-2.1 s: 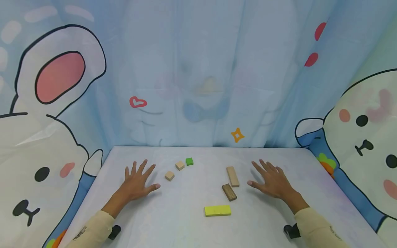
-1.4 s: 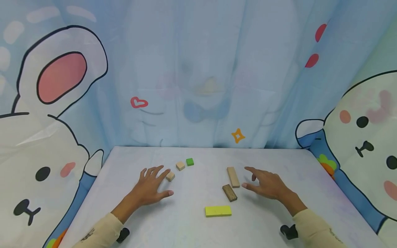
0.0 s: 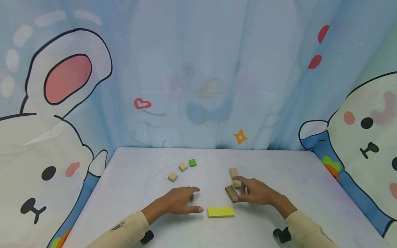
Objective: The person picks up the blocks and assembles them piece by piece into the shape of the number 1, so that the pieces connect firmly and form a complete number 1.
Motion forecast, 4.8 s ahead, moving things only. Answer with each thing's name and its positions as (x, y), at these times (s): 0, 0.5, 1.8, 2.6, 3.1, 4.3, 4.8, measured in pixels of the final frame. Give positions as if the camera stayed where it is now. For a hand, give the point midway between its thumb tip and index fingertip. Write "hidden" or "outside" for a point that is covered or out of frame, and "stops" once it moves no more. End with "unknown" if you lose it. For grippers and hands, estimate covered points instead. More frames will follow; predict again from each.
long yellow block: (221, 212) (221, 212) (221, 212) (221, 212) (219, 213) (214, 211) (212, 210)
left hand: (212, 197) (218, 204) (223, 212) (223, 211) (220, 210) (215, 208) (214, 208)

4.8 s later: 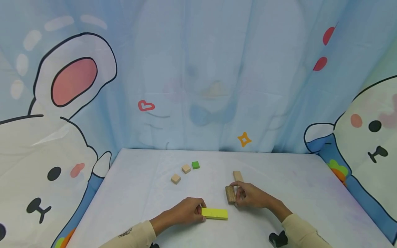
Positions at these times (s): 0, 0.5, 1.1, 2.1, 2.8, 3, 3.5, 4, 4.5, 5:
dark brown wooden block: (231, 195) (230, 195) (227, 193) (226, 191) (224, 190) (223, 190) (222, 191) (220, 191) (217, 191) (215, 192)
right hand: (242, 192) (242, 192) (239, 191) (238, 189) (236, 189) (235, 189) (234, 189) (231, 189) (228, 189) (226, 191)

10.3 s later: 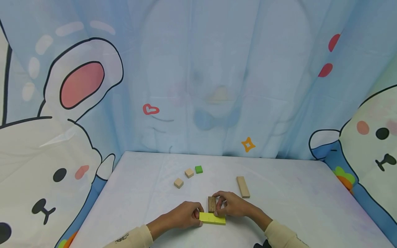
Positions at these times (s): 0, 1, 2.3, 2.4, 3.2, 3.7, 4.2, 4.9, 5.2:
right hand: (223, 202) (224, 201) (229, 196) (230, 195) (243, 186) (249, 182) (254, 180) (257, 183) (256, 184)

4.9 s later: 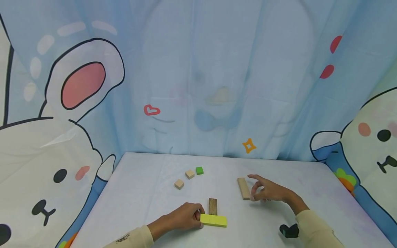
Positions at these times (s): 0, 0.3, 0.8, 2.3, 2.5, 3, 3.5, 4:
right hand: (258, 184) (257, 185) (256, 185) (255, 187) (254, 187) (252, 187) (250, 187) (247, 186)

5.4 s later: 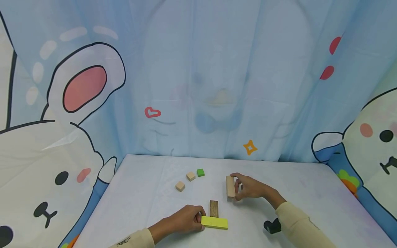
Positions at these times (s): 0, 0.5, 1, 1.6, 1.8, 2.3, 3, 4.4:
long light wooden block: (231, 188) (229, 188) (227, 187) (226, 187) (225, 186) (223, 187) (220, 187) (216, 188)
right hand: (241, 185) (239, 186) (237, 185) (236, 184) (236, 184) (234, 184) (231, 184) (227, 186)

